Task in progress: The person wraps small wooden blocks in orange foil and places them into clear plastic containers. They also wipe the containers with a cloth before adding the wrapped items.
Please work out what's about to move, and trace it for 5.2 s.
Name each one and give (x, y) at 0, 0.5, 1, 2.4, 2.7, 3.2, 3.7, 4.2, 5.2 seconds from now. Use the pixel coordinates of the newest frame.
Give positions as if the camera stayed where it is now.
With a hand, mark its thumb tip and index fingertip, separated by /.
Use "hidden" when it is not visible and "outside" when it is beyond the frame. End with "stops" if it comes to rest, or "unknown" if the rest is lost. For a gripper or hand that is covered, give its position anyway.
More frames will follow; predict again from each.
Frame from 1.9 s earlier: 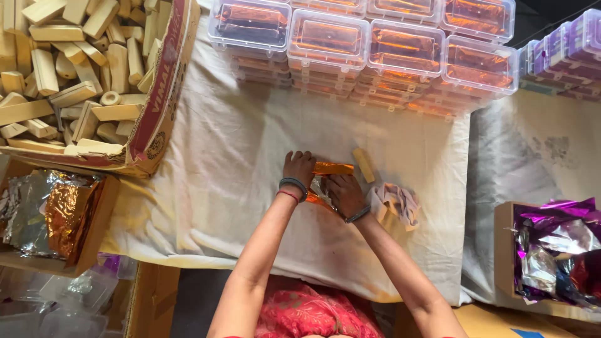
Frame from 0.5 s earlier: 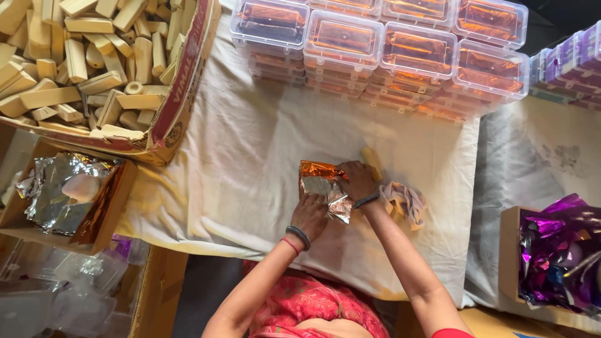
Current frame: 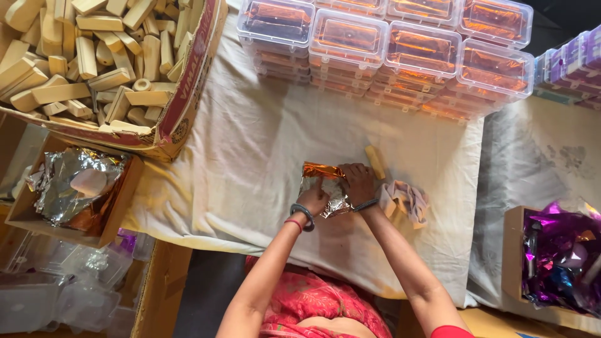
orange foil wrapper: (326, 184) (327, 184) (324, 189) (317, 189) (315, 186) (322, 188) (321, 190) (318, 194) (318, 195)
left hand: (328, 194)/(321, 173) (318, 186)/(310, 176) (336, 223)/(337, 216) (330, 235)/(339, 220) (330, 235)/(337, 216) (328, 233)/(337, 217) (340, 243)/(346, 220) stops
right hand: (338, 180)/(339, 166) (340, 183)/(340, 171) (338, 183)/(339, 174) (315, 190)/(316, 167) (312, 184)/(313, 164) (337, 181)/(338, 171) (333, 188)/(337, 178) (331, 195)/(334, 191) (331, 202)/(329, 184)

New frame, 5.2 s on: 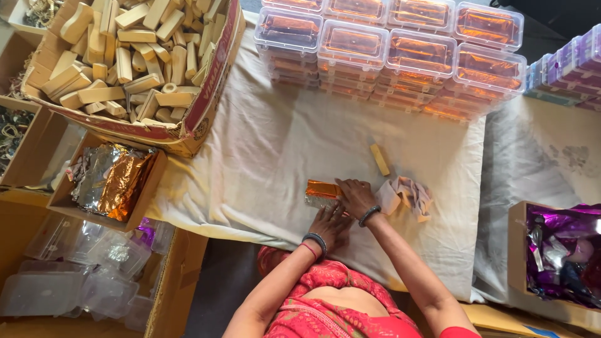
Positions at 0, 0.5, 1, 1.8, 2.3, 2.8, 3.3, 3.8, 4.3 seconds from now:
orange foil wrapper: (326, 192) (329, 185) (327, 192) (329, 158) (336, 129) (341, 130) stops
small wooden block: (379, 160) (379, 160) (379, 160) (379, 160) (377, 158) (374, 155) (347, 191) (410, 182) (378, 170)
pale pink cloth rag: (406, 196) (406, 196) (406, 196) (406, 196) (406, 196) (406, 196) (406, 196) (417, 213) (418, 203)
left hand: (346, 240)/(353, 216) (346, 241)/(353, 216) (345, 240)/(349, 224) (340, 243)/(346, 225) (339, 246)/(346, 227) (337, 242)/(343, 224) (335, 244)/(343, 225) (335, 245)/(342, 227) (329, 246)/(338, 228)
right hand: (338, 197)/(336, 179) (342, 190)/(342, 178) (339, 203)/(339, 195) (343, 165)/(341, 156) (351, 136)/(348, 124) (378, 168)/(389, 147) (356, 204)/(353, 191) (407, 195)/(417, 185) (364, 193)/(373, 175)

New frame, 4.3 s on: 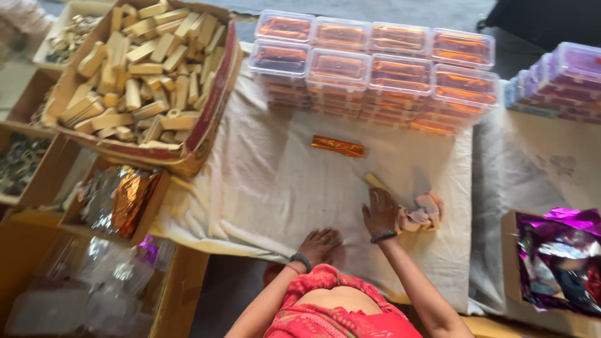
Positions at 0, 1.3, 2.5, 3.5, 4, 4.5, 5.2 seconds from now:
orange and silver foil sheet: hidden hidden (104, 200) (304, 200) (308, 198) (324, 195) (325, 196)
pale pink paperweight stone: hidden hidden (121, 187) (142, 190) stops
left hand: (331, 260)/(339, 242) (143, 194)/(128, 196) (144, 179)/(141, 184) (317, 225)/(328, 221) (315, 236)/(323, 236) (314, 244)/(315, 237) (306, 255)/(319, 240)
right hand: (363, 207)/(371, 188) (351, 212)/(357, 202) (354, 209)/(360, 200) (354, 218)/(364, 208) (331, 202)/(341, 184) (344, 205)/(346, 200) (318, 219)/(319, 200)

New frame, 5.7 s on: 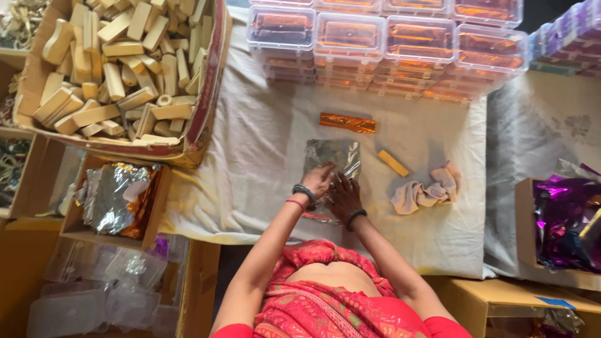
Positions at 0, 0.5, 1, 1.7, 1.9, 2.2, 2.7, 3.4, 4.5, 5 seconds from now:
small wooden block: (393, 162) (393, 162) (387, 153) (331, 164) (331, 163) (331, 166) (332, 166) (332, 166) hidden hidden
orange and silver foil sheet: (332, 173) (334, 174) (329, 176) (331, 180) (331, 179) (331, 180) (329, 177) (325, 183) (330, 177) (334, 185)
left hand: (331, 173)/(333, 164) (345, 200)/(340, 173) (342, 204)/(343, 177) (346, 221)/(347, 184) (345, 220)/(346, 185) (345, 219)/(346, 185) (344, 219)/(348, 182) (346, 220)/(347, 180) (306, 165)/(310, 161) (323, 166)/(327, 154)
right hand: (325, 200)/(329, 183) (350, 223)/(348, 213) (387, 161)/(394, 146) (340, 168)/(333, 157) (339, 168)/(334, 158) (338, 169)/(333, 159) (343, 154)/(344, 138) (342, 167)/(340, 163) (341, 178)/(340, 170) (345, 178)/(345, 174)

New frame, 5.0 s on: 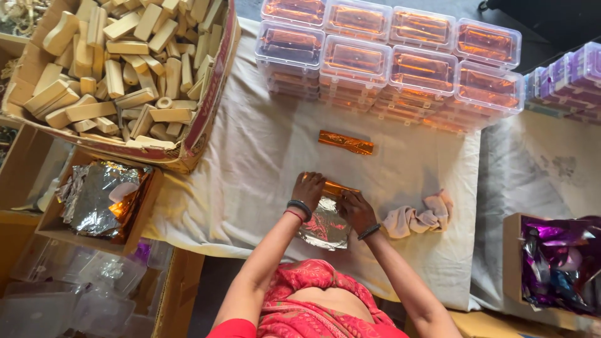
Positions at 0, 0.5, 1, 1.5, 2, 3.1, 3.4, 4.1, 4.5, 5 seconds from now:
orange and silver foil sheet: (330, 210) (333, 201) (337, 197) (327, 197) (339, 186) (333, 198) (334, 202) (337, 200) (338, 195) (335, 193)
left hand: (319, 190)/(324, 178) (317, 197)/(319, 194) (325, 203)/(321, 195) (328, 236)/(334, 220) (315, 187)/(309, 182) (307, 219)/(302, 216) (309, 222)/(305, 217) (319, 192)/(324, 182) (339, 214)/(340, 209) (332, 200)/(330, 185)
right hand: (341, 204)/(341, 201) (346, 205)/(345, 201) (350, 185)/(349, 178) (339, 194)/(340, 186) (352, 189)/(354, 182) (348, 188)/(351, 180) (348, 191)/(350, 184) stops

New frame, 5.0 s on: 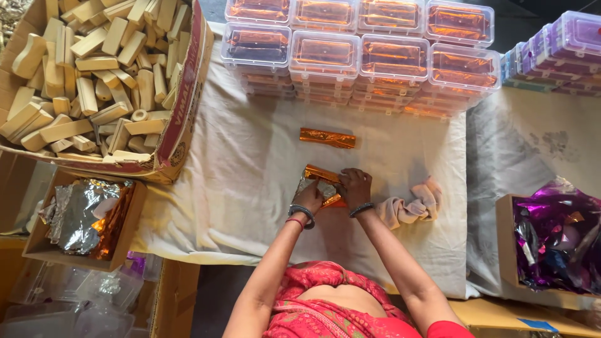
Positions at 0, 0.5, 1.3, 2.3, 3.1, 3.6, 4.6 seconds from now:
orange and silver foil sheet: (323, 185) (320, 183) (318, 187) (324, 199) (314, 194) stops
left hand: (319, 192)/(318, 177) (325, 190)/(318, 181) (329, 198)/(319, 178) (318, 187)/(313, 175) (334, 228)/(338, 212) (333, 242)/(338, 214) (340, 245)/(347, 218)

